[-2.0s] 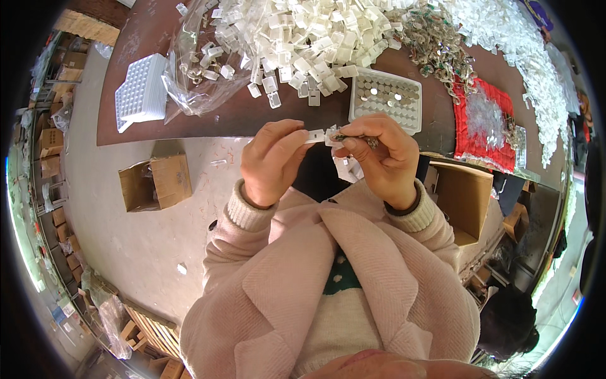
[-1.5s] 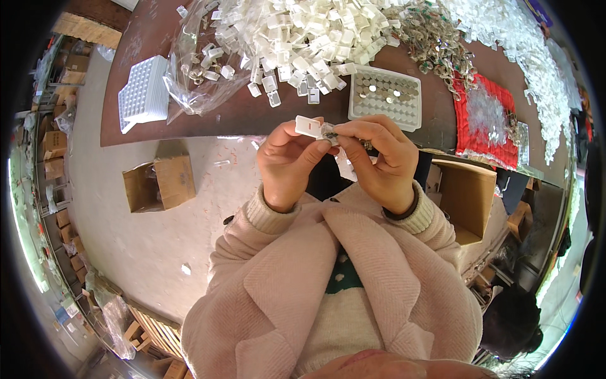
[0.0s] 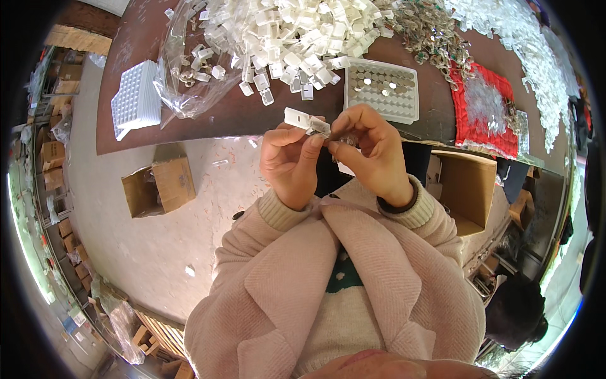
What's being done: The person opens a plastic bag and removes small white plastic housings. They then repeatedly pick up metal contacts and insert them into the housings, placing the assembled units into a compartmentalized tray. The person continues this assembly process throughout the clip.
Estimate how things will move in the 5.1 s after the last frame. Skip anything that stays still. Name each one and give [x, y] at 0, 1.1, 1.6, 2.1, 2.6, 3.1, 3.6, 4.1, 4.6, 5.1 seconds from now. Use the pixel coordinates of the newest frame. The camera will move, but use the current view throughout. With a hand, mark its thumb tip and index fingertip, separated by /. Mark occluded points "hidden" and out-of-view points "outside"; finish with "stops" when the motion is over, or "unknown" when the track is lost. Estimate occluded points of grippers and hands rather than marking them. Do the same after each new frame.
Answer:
white hinged plastic housing: [308, 123] [329, 111] [336, 108] [343, 111] [333, 107] [334, 108] [335, 112] [347, 130] [342, 131] [347, 131]
coiled wire LED module: [345, 140] [341, 148] [344, 145] [347, 148] [340, 144] [339, 146] [336, 159] [337, 165] [339, 163] [341, 161]
left hand: [317, 141]/[300, 134] [321, 124]/[318, 116] [326, 122]/[325, 111] [334, 127]/[334, 117] [326, 120]/[324, 114] [322, 118]/[323, 114] [320, 127]/[323, 121] [327, 133]/[335, 127] [324, 129]/[335, 123] [334, 130]/[349, 128]
right hand: [332, 146]/[335, 129] [390, 97]/[391, 89] [384, 94]/[384, 86] [359, 131]/[358, 117] [355, 126]/[346, 106] [356, 113]/[352, 103] [347, 142]/[344, 124] [355, 123]/[354, 110] [350, 143]/[347, 134] [364, 154]/[362, 135]

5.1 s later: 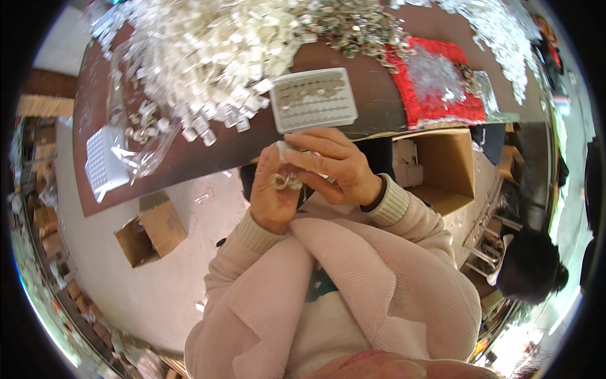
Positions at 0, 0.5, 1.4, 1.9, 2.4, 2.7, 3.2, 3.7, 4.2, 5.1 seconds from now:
white hinged plastic housing: [283, 152] [292, 152] [305, 155] [302, 158] [282, 153] [254, 144] hidden hidden hidden hidden
coiled wire LED module: [285, 181] [294, 183] [313, 183] [305, 185] [280, 174] hidden hidden hidden hidden hidden
coiled wire LED module: hidden hidden hidden hidden hidden hidden [399, 22] [398, 47] [380, 79] [276, 136]
coiled wire LED module: hidden hidden hidden hidden hidden hidden hidden hidden [363, 99] [262, 140]
left hand: [272, 154]/[285, 148] [275, 149]/[283, 155] [290, 158]/[294, 144] [291, 162]/[291, 149] [272, 149]/[288, 137] [255, 143]/[257, 131] [168, 98]/[159, 80] [289, 143]/[291, 135] [328, 124]/[346, 111] [251, 143]/[249, 139]
right hand: [307, 169]/[295, 153] [419, 103]/[421, 98] [318, 148]/[316, 144] [315, 153]/[309, 147] [363, 59]/[352, 52] [361, 50]/[353, 43] [390, 29]/[396, 21] [393, 55]/[395, 48] [386, 88]/[388, 74] [287, 143]/[281, 112]

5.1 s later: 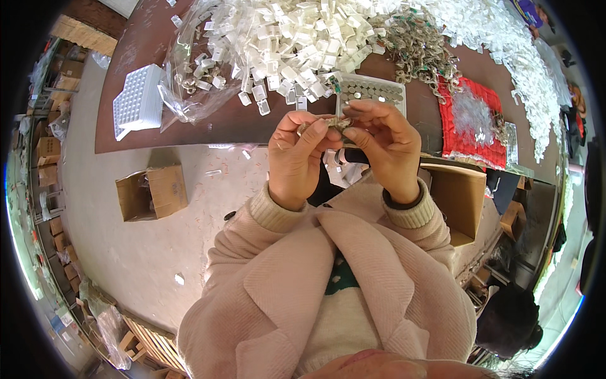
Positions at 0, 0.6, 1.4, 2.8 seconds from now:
coiled wire LED module: [341, 124] [327, 129] [320, 154] [379, 121]
coiled wire LED module: [327, 123] [315, 125] [315, 121] [288, 118]
left hand: [315, 123]/[313, 118] [301, 117]/[295, 115] [297, 114]/[297, 113] [298, 121]/[275, 92]
right hand: [349, 133]/[353, 103] [336, 130]/[334, 106] [330, 158]/[328, 155] [384, 128]/[381, 117]

